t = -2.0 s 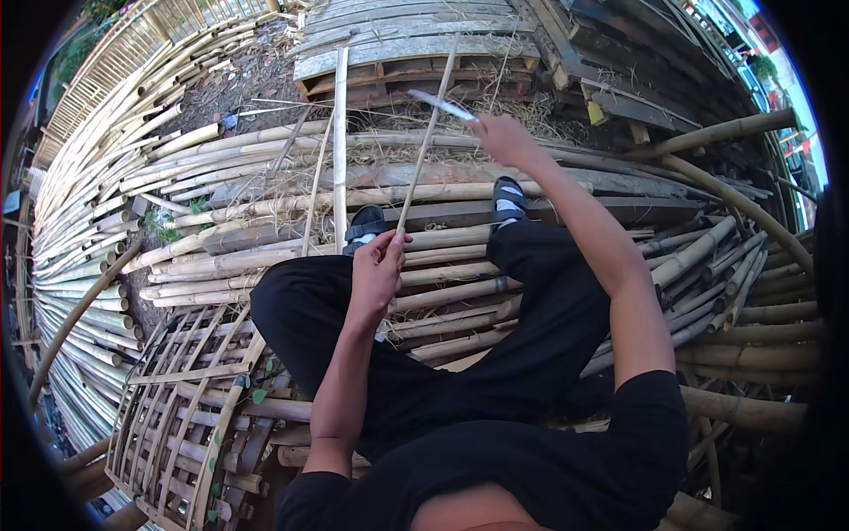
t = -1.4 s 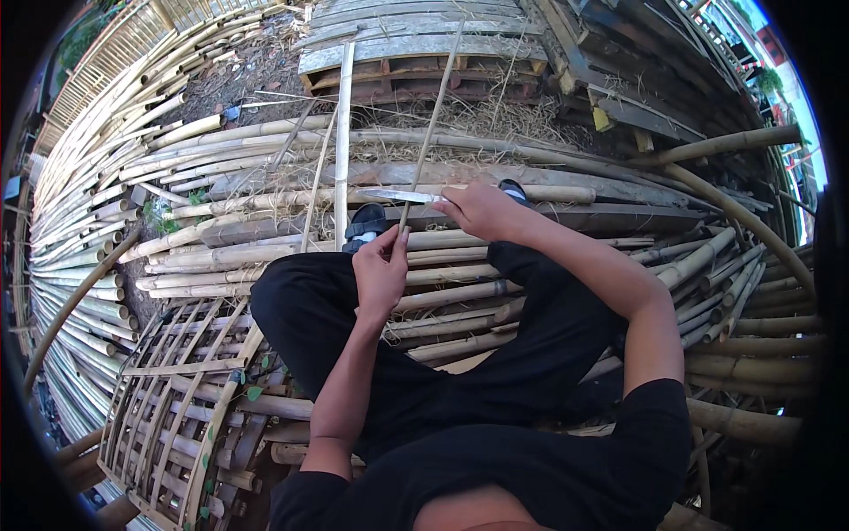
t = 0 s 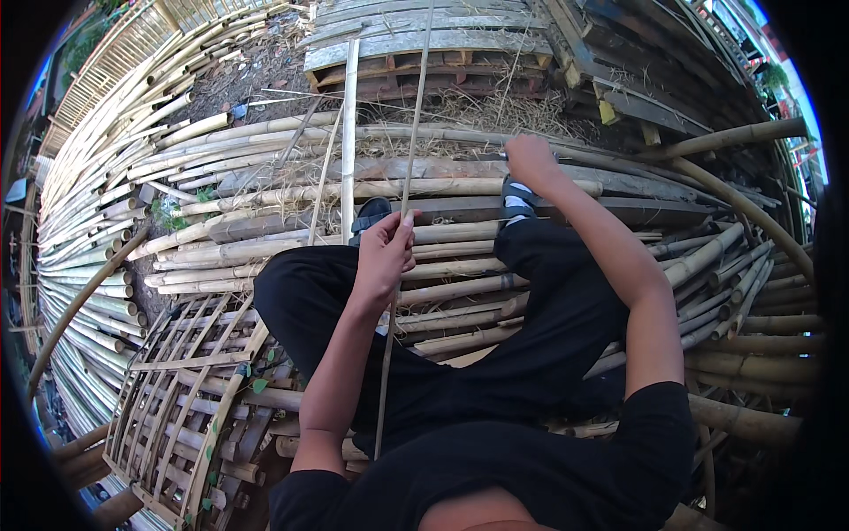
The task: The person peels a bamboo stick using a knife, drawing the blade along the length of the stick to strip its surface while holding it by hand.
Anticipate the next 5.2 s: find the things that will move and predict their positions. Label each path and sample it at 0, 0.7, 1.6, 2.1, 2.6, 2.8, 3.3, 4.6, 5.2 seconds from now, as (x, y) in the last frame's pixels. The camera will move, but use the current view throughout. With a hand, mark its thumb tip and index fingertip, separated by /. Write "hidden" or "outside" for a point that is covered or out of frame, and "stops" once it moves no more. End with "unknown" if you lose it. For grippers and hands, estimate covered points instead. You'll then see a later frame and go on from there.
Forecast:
thin bamboo stick: (405, 208) (411, 217) (420, 216) (417, 221) (418, 216) (425, 223) (420, 216) (411, 219) (417, 222)
black-handled knife: (504, 155) (512, 157) (435, 199) (432, 211) (433, 206) (468, 153) (432, 196) (423, 209) (438, 176)
left hand: (412, 219)/(424, 215) (416, 229)/(424, 224) (423, 225)/(423, 221) (422, 226)/(418, 223) (420, 228)/(414, 219) (425, 237)/(422, 224) (422, 224)/(424, 219) (413, 229)/(418, 234) (419, 233)/(424, 234)
right hand: (510, 161)/(514, 157) (512, 159)/(520, 157) (448, 210)/(466, 204) (455, 220)/(467, 217) (456, 211)/(464, 207) (487, 170)/(494, 170) (445, 205)/(461, 199) (437, 214)/(453, 216) (448, 184)/(462, 187)

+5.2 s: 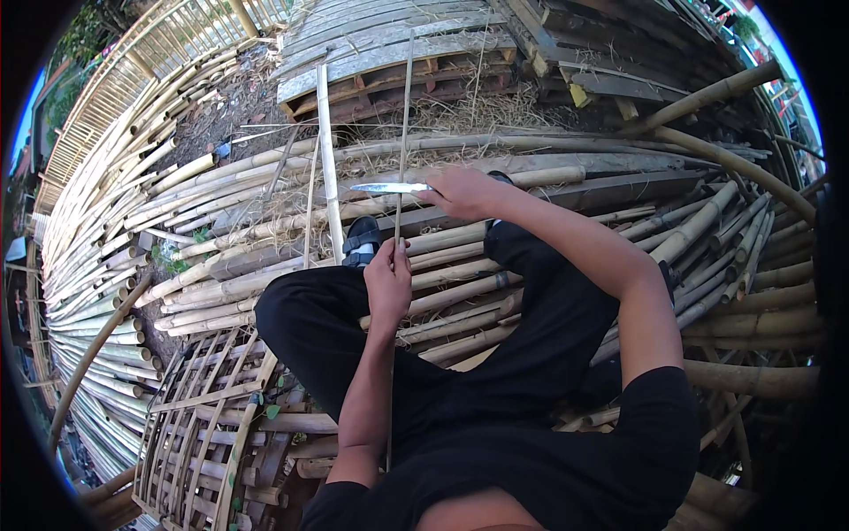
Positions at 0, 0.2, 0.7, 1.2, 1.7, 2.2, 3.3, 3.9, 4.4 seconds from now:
thin bamboo stick: (398, 235) (396, 236) (402, 241) (403, 239) (416, 237) (400, 228) (395, 229) (403, 232) (391, 225)
black-handled knife: (411, 187) (408, 199) (418, 179) (468, 117) (444, 125) (422, 175) (418, 163) (477, 114) (399, 232)
left hand: (401, 246)/(406, 246) (399, 248)/(405, 250) (404, 254)/(408, 256) (407, 250)/(417, 253) (419, 249)/(431, 247) (403, 234)/(413, 239) (394, 236)/(400, 240) (406, 239)/(413, 245) (396, 239)/(400, 241)
right hand: (421, 194)/(438, 194) (421, 198)/(435, 198) (428, 179)/(442, 182) (471, 128)/(489, 138) (423, 140)/(437, 149) (427, 193)/(439, 183) (433, 171)/(449, 172) (485, 128)/(500, 132) (416, 238)/(433, 232)

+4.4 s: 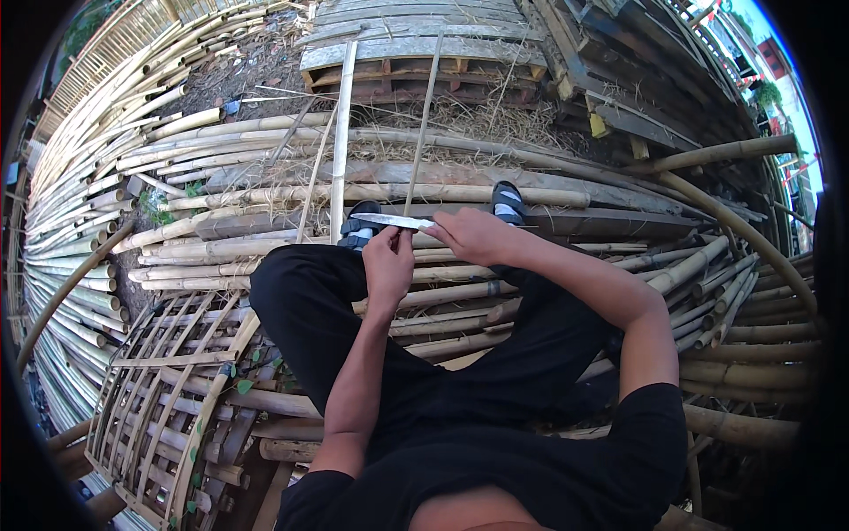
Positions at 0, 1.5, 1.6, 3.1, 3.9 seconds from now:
black-handled knife: (413, 223) (422, 223) (421, 224) (478, 124) (438, 175)
right hand: (430, 232)/(445, 229) (437, 227)/(450, 224) (437, 231)/(450, 228) (490, 144)/(500, 154) (454, 184)/(465, 189)

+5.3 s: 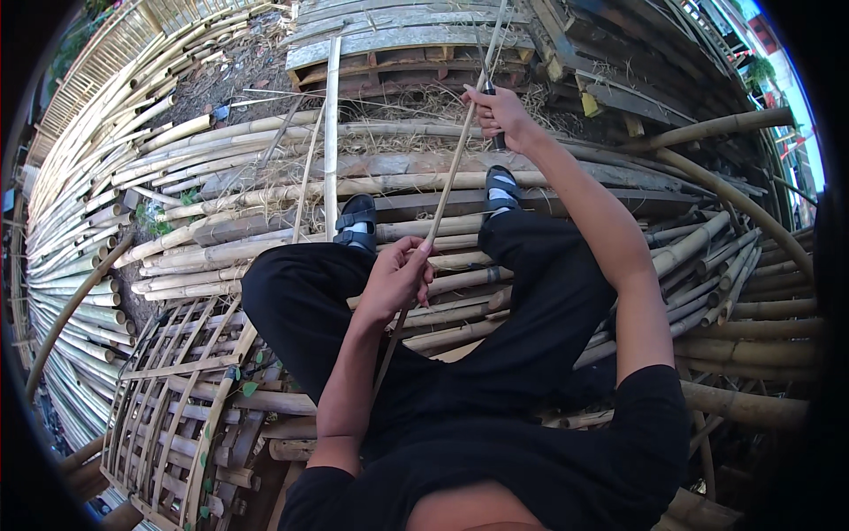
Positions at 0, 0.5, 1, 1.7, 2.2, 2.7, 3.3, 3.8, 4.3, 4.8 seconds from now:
thin bamboo stick: (439, 215) (398, 213) (396, 205) (396, 198) (400, 198) (391, 210) (393, 198) (391, 210) (383, 207) (396, 215)
black-handled knife: (487, 80) (408, 198) (404, 215) (512, 71) (405, 205) (452, 105) (405, 207) (484, 93) (452, 134) (414, 197)
left hand: (429, 246)/(436, 255) (404, 223)/(408, 224) (402, 225)/(405, 233) (402, 210)/(412, 216) (405, 218)/(410, 224) (395, 224)/(405, 220) (399, 220)/(408, 221) (396, 226)/(407, 221) (391, 220)/(401, 215) (398, 227)/(401, 225)
right hand: (468, 89)/(466, 103) (425, 202)/(437, 198) (420, 220)/(436, 215) (517, 87)/(522, 101) (420, 214)/(437, 214) (463, 127)/(475, 138) (421, 214)/(437, 215) (484, 112)/(495, 127) (461, 151)/(471, 169) (426, 202)/(443, 201)

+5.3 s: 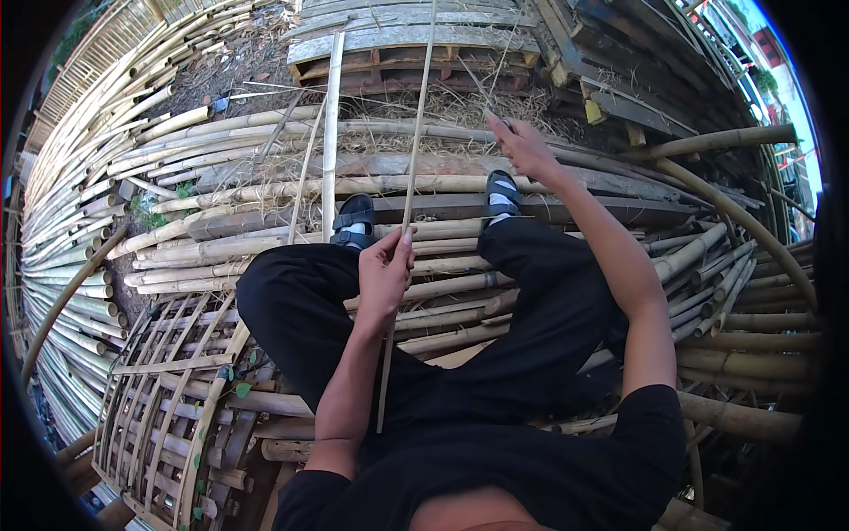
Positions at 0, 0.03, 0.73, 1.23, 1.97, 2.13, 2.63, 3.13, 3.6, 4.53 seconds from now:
thin bamboo stick: (407, 215) (408, 216) (415, 213) (407, 205) (403, 220) (400, 218) (408, 215) (425, 216) (413, 200) (403, 222)
black-handled knife: (488, 102) (482, 116) (429, 173) (418, 213) (417, 207) (420, 198) (505, 112) (451, 152) (418, 207) (486, 102)
right hand: (493, 120)/(499, 142) (482, 125)/(488, 149) (413, 184)/(427, 198) (433, 219)/(446, 214) (434, 217)/(446, 218) (433, 206)/(447, 204) (499, 114)/(506, 141) (434, 163)/(443, 175) (434, 213)/(449, 208) (485, 119)/(495, 133)

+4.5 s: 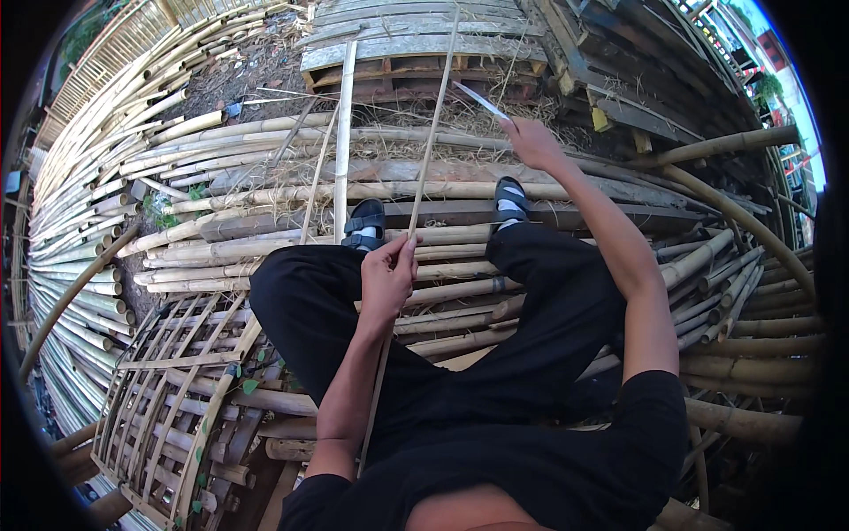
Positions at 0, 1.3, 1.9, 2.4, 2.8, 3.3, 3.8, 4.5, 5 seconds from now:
thin bamboo stick: (413, 226) (413, 221) (418, 224) (425, 226) (442, 223) (434, 217) (419, 214) stops
black-handled knife: (494, 110) (432, 202) (439, 191) (493, 126) (488, 119) (450, 192) (462, 155) (477, 138) (480, 146)
left hand: (414, 239)/(425, 239) (417, 233)/(426, 237) (420, 235)/(429, 238) (427, 237)/(438, 238) (442, 239)/(450, 241) (438, 228)/(441, 230) (423, 225)/(424, 225) unknown
right hand: (492, 127)/(503, 141) (450, 200)/(464, 203) (453, 196)/(463, 201) (487, 136)/(495, 157) (467, 131)/(476, 147) (459, 204)/(468, 194) (473, 173)/(454, 138) (486, 154)/(469, 115) (491, 166)/(478, 114)

